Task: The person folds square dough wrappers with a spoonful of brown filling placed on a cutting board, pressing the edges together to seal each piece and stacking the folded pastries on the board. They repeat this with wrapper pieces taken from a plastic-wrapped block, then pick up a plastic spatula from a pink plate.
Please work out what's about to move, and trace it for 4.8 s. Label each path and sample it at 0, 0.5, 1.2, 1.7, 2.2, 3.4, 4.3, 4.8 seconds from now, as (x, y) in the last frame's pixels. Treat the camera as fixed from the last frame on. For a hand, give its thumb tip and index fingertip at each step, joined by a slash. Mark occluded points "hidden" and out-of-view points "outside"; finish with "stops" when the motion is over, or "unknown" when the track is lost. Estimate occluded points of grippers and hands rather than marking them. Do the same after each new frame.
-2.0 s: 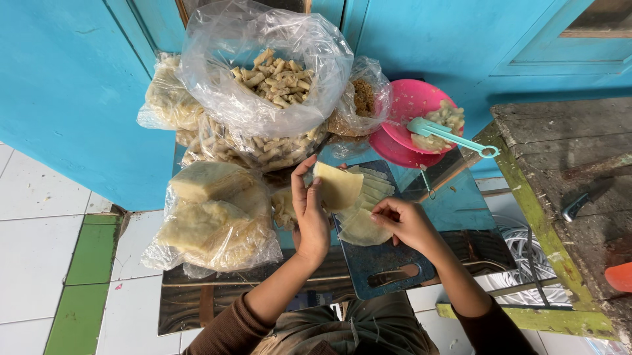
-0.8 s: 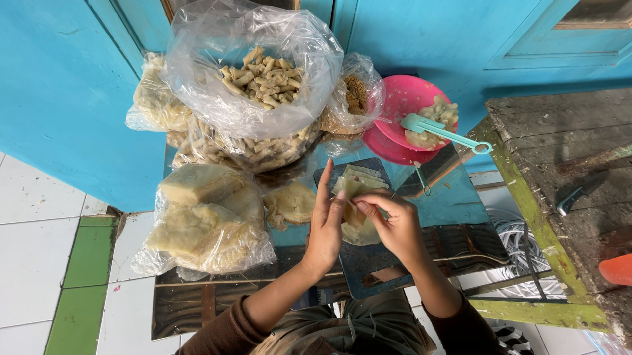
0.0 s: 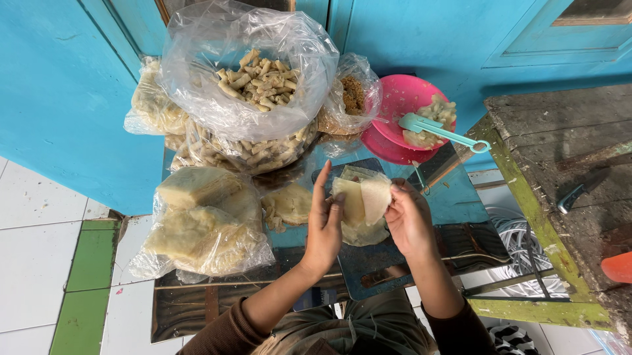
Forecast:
stack of square dough wrappers: (348, 201) (335, 192) (330, 190) (333, 192) (339, 197) (337, 198) (339, 199) (354, 203)
thin dough wrapper: (375, 198) (398, 199) (365, 233) (361, 240) stops
left hand: (341, 202)/(327, 162) (317, 186)/(308, 159) (311, 186)/(305, 161) (313, 185)/(307, 162) (320, 190)/(317, 168) (320, 190)/(317, 168) (321, 190)/(318, 169) (344, 201)/(338, 171)
right hand: (398, 188)/(390, 184) (419, 188)/(412, 183) (365, 253)/(354, 232) (377, 228)/(382, 215) (377, 234)/(394, 234) (371, 234)/(378, 217) (387, 228)/(388, 210) (357, 219)/(364, 209)

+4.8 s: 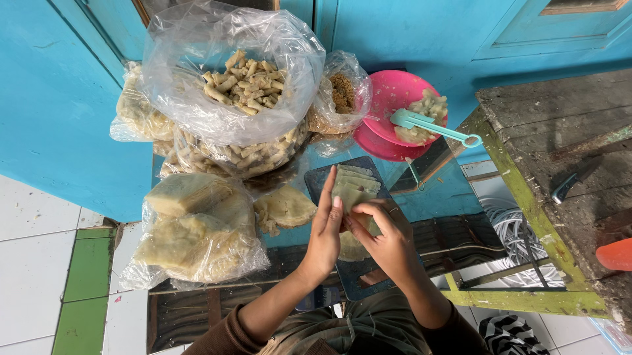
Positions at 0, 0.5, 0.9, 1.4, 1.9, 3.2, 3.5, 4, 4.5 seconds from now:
stack of square dough wrappers: (349, 202) (349, 206) (350, 206) (345, 207) (328, 198) (350, 206) (349, 202) (357, 221) (347, 206)
thin dough wrapper: hidden (361, 213) (387, 201) (389, 207) (392, 229) (359, 251) stops
thin dough wrapper: hidden hidden hidden hidden hidden hidden hidden (372, 215) (394, 211)
left hand: (338, 201)/(332, 170) (349, 209)/(334, 168) (334, 200)/(324, 166) (323, 198)/(320, 170) (308, 194)/(303, 170) (336, 196)/(328, 166) (333, 202)/(335, 168) (361, 212)/(347, 172) (334, 200)/(331, 173)
right hand: (352, 218)/(358, 208) (373, 209)/(368, 202) (412, 192)/(400, 188) (417, 197)/(413, 191) (401, 231)/(407, 219) (361, 217)/(365, 209) (350, 222)/(360, 210) (379, 214)/(378, 212) (417, 192)/(403, 188)

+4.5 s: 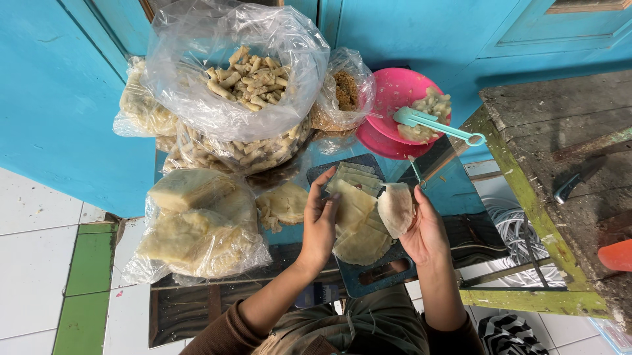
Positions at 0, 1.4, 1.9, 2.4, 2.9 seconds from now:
stack of square dough wrappers: (349, 204) (332, 190) (304, 197) (293, 203) (311, 207)
thin dough wrapper: (395, 209) (356, 250) (353, 246) (352, 247) (361, 258)
left hand: (336, 198)/(333, 170) (316, 182)/(315, 160) (297, 181)/(294, 157) (267, 188)/(271, 161) (310, 187)/(307, 170)
right hand: (419, 190)/(404, 187) (361, 266)/(354, 256) (358, 260)/(357, 254) (355, 264)/(352, 258) (409, 227)/(410, 219)

